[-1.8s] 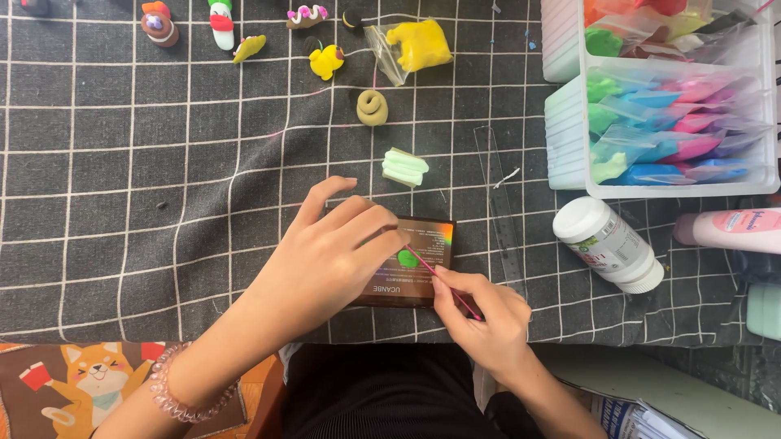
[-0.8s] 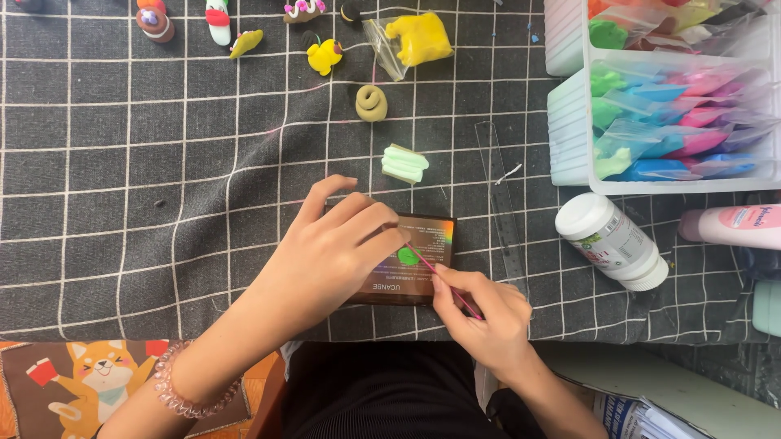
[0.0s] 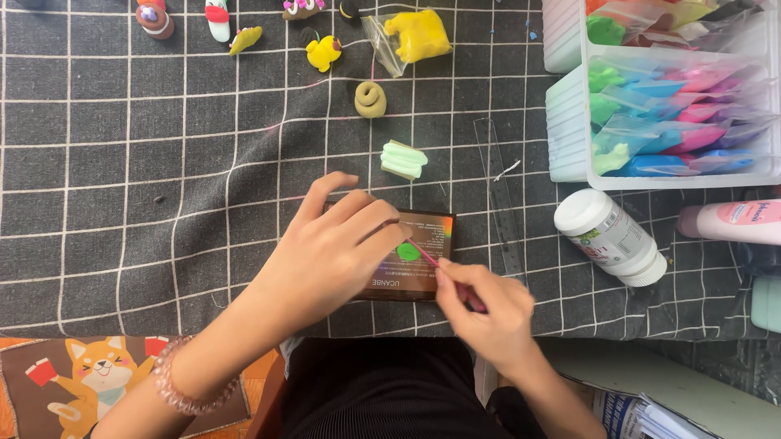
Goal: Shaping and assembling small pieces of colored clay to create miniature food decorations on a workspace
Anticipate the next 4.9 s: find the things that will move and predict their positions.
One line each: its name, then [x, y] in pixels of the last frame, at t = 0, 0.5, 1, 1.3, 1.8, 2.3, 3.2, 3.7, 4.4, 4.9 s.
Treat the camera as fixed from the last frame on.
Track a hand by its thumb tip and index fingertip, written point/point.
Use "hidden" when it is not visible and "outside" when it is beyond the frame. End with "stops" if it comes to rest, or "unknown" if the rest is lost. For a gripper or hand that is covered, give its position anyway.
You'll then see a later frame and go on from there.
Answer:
pink plastic clay knife: [444, 270] [430, 246] [430, 246] [429, 245] [431, 249] [432, 250] [434, 252] [509, 210] [493, 219] [492, 214]
left hand: [382, 224]/[397, 233] [382, 251]/[378, 268] [379, 250]/[374, 273] [374, 249]/[374, 274] [379, 252]/[380, 274] [378, 251]/[377, 274] [382, 252]/[379, 274] [398, 253]/[401, 246] [409, 256]/[406, 241] [416, 249]/[419, 235]
right hand: [442, 271]/[443, 269] [445, 239]/[436, 240] [445, 239]/[435, 239] [445, 239]/[435, 239] [448, 242]/[439, 243] [449, 245]/[440, 243] [452, 244]/[442, 245] [515, 208]/[515, 207] [484, 237]/[482, 214] [480, 242]/[473, 224]

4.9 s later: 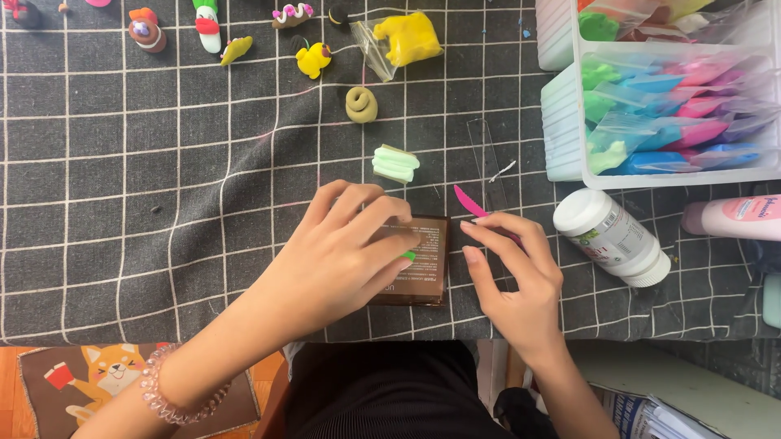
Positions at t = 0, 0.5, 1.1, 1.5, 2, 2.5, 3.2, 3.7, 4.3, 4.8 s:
green clay leaf: [409, 255] [394, 253] [420, 263] [410, 258] [364, 353] hidden hidden hidden hidden hidden
left hand: [407, 254]/[410, 240] [407, 260]/[405, 257] [420, 266]/[427, 253] [408, 257]/[411, 251] [381, 237]/[390, 223] [331, 245]/[346, 236] [349, 396]/[343, 399] [363, 388]/[366, 384] [369, 391]/[367, 391] [372, 392]/[370, 392]
right hand: [473, 245]/[465, 227] [474, 248]/[465, 232] [417, 276]/[426, 254] [405, 277]/[417, 249] [443, 232]/[448, 222] [471, 286]/[464, 279] [409, 301]/[416, 281] [410, 293]/[415, 274] [411, 294]/[409, 275] [411, 297]/[410, 285]

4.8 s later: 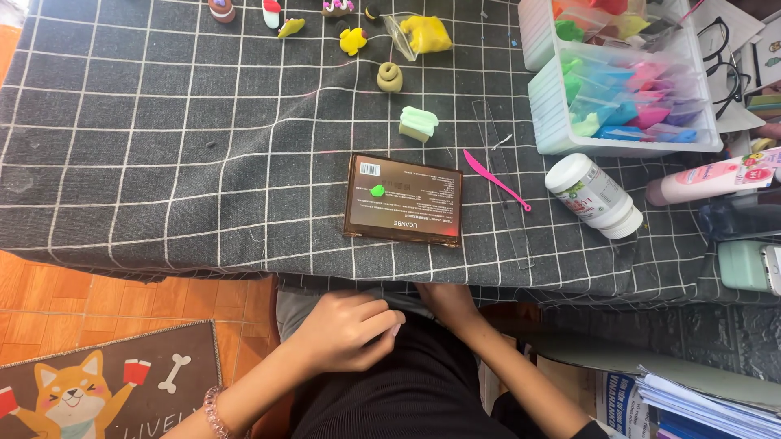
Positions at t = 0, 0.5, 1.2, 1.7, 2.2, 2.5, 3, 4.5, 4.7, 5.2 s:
green clay leaf: hidden [422, 302] [452, 191] [443, 188] [466, 124] [437, 101] [433, 101] stops
left hand: [395, 321]/[393, 324] [405, 329]/[412, 323] [446, 195]/[452, 187] [440, 197]/[441, 178] [406, 141]/[406, 117] [415, 127]/[420, 100] [410, 122]/[420, 101] [406, 115]/[427, 75] [406, 115]/[428, 73] [406, 124]/[426, 69]
right hand: [416, 274]/[415, 261] [430, 307]/[421, 294] [457, 201]/[453, 186] [449, 194]/[441, 182] [474, 122]/[467, 125] [447, 92]/[442, 94] [441, 91]/[436, 93] [447, 95]/[432, 92] [450, 94]/[433, 89] [524, 73]/[542, 102]

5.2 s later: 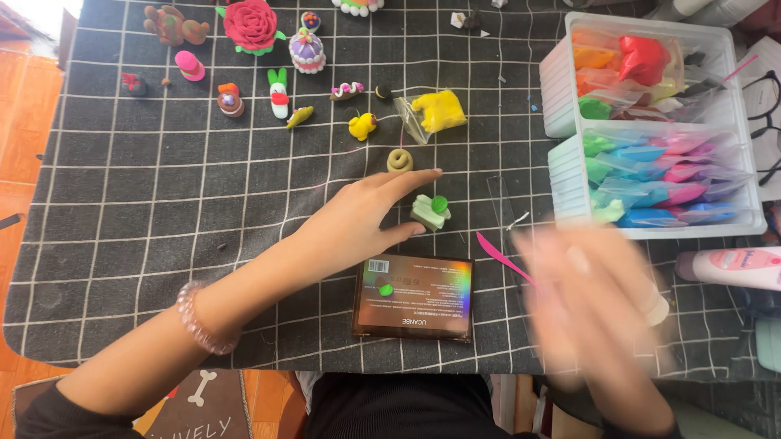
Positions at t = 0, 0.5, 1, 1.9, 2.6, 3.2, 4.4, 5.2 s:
small green clay piece: [386, 289] [386, 288] [407, 289] [456, 291] [494, 308] [506, 287] [430, 300] [426, 301]
left hand: [418, 230]/[440, 173] [389, 295]/[394, 270] [428, 321]/[413, 305] [467, 304]/[474, 275] [478, 320]/[495, 304] [393, 340]/[411, 266] [327, 313]/[329, 271] [317, 316]/[322, 277]
right hand: [540, 243]/[558, 286] [716, 406]/[740, 419] outside [527, 317]/[510, 289] [508, 317]/[462, 277] [519, 294]/[493, 288] [464, 325]/[442, 302] [460, 327]/[425, 304]

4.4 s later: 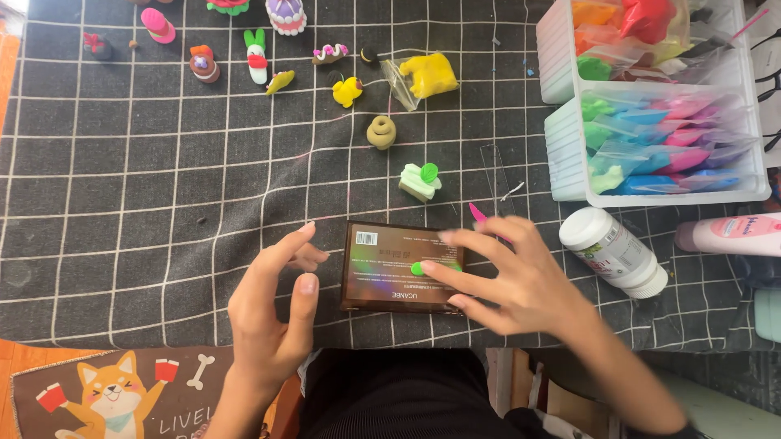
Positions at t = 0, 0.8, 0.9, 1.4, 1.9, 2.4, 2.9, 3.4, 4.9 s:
small green clay piece: [417, 268] [412, 269] [411, 269] [415, 270] [415, 270] [421, 272] [450, 274] [462, 276] [458, 287]
left hand: [304, 278]/[306, 235] [295, 282]/[300, 243] [296, 282]/[301, 243] [296, 282]/[303, 242] [323, 278]/[334, 257] [420, 275]/[417, 272] [451, 277]/[459, 246] [465, 288]/[465, 232] [468, 290]/[473, 272]
right hand: [452, 293]/[428, 269] [448, 294]/[411, 271] [446, 292]/[411, 272] [436, 277]/[416, 247] [450, 282]/[435, 249] [543, 276]/[528, 245] [509, 283]/[494, 256] [461, 280]/[463, 264] [462, 285]/[454, 288]

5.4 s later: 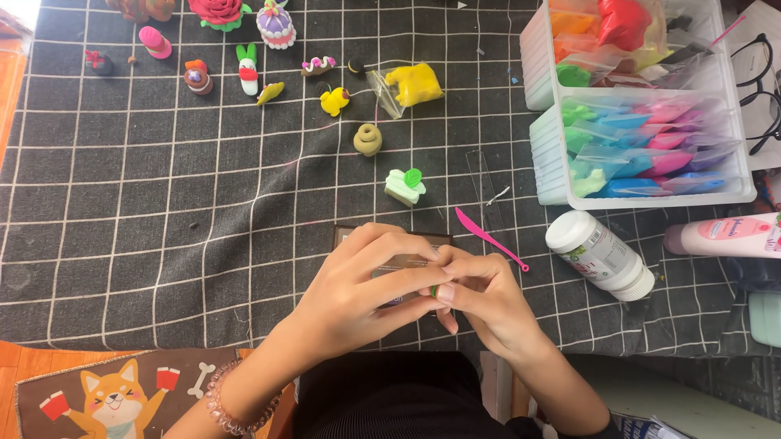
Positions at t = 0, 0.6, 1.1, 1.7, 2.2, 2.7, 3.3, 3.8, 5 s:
pink plastic clay knife: [491, 240] [491, 240] [491, 240] [498, 248] [494, 253] [424, 261] stops
small green clay piece: [434, 291] [432, 284] [421, 274] [393, 256] [387, 248] stops
left hand: [443, 289]/[445, 280] [440, 290]/[443, 263] [416, 275]/[413, 279] [386, 275]/[387, 254] [389, 268]/[394, 249] [356, 249]/[368, 237] [355, 259]/[368, 243] [363, 262]/[372, 243] [361, 263]/[369, 237]
right hand: [436, 290]/[428, 291] [444, 279]/[436, 282] [450, 275]/[439, 260] [514, 256]/[518, 256] [511, 263]/[510, 264] [451, 270]/[451, 268] [449, 267]/[448, 263] [448, 267]/[448, 263] [446, 271]/[444, 269]

